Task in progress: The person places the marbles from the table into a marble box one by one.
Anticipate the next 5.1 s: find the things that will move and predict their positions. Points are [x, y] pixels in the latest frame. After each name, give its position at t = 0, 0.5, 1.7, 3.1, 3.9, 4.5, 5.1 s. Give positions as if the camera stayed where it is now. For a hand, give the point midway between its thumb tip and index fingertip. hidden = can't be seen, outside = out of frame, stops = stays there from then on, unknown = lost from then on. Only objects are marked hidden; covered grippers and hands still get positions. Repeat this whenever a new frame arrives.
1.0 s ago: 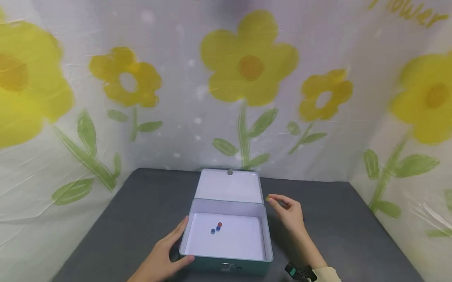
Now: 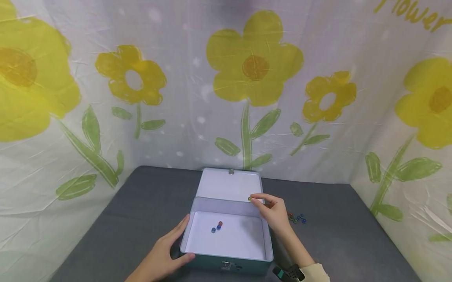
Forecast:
yellow-green glass marble: [249, 198] [241, 197] [226, 217] [217, 233] stops
right hand: [247, 198] [238, 197] [222, 216] [236, 207] [263, 205] [281, 209] [289, 221]

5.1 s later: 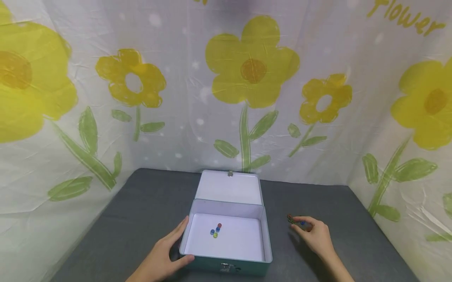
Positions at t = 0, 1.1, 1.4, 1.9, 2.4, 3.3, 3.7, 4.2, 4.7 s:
blue glass marble: hidden hidden hidden [302, 222] [302, 219] [293, 206] [279, 201] [262, 197] [248, 197]
right hand: [287, 222] [292, 223] [296, 221] [298, 220] [299, 217] [290, 207] [278, 202] [260, 198] [247, 198]

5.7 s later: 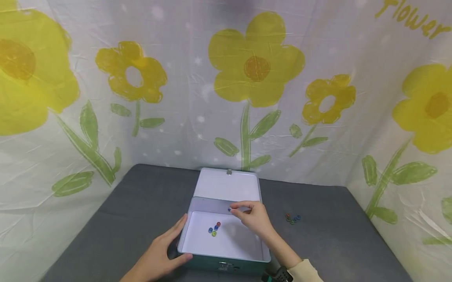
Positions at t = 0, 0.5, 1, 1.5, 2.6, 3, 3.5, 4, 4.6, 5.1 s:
blue glass marble: [230, 209] [230, 215] [224, 231] stops
right hand: [227, 208] [226, 214] [227, 212] [236, 205] [287, 203] [297, 209] [297, 216] [295, 217] stops

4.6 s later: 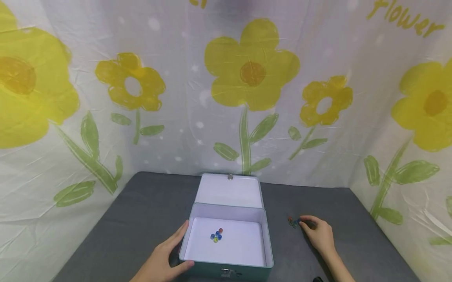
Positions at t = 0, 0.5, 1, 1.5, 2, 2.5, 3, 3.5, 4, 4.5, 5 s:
blue glass marble: [299, 221] [301, 218] [300, 213] [293, 205] [275, 202] [258, 200] [245, 201] [235, 206] [231, 212] [231, 213] [224, 233]
right hand: [296, 219] [297, 217] [296, 212] [289, 206] [270, 203] [254, 201] [242, 202] [232, 206] [228, 213] [228, 214] [234, 209]

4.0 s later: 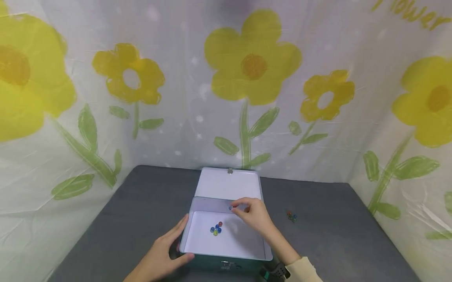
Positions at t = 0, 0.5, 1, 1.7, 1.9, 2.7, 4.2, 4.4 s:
blue glass marble: [231, 207] [230, 208] [223, 228] stops
right hand: [228, 208] [227, 209] [233, 204] [250, 202] [256, 201] [283, 199] [294, 214] [293, 215]

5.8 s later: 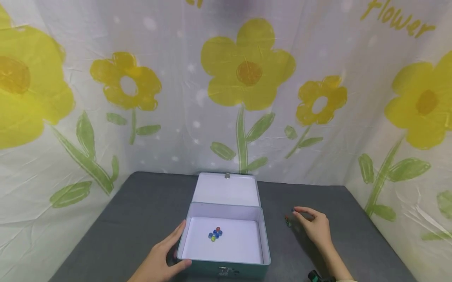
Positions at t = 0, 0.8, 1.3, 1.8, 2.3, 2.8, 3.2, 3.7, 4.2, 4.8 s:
blue glass marble: [293, 210] [275, 204] [258, 203] [245, 203] [233, 207] [227, 211] [226, 214] [222, 228] stops
right hand: [289, 210] [270, 204] [255, 203] [242, 204] [229, 208] [223, 212] [222, 214] [224, 213] [229, 209] [262, 202]

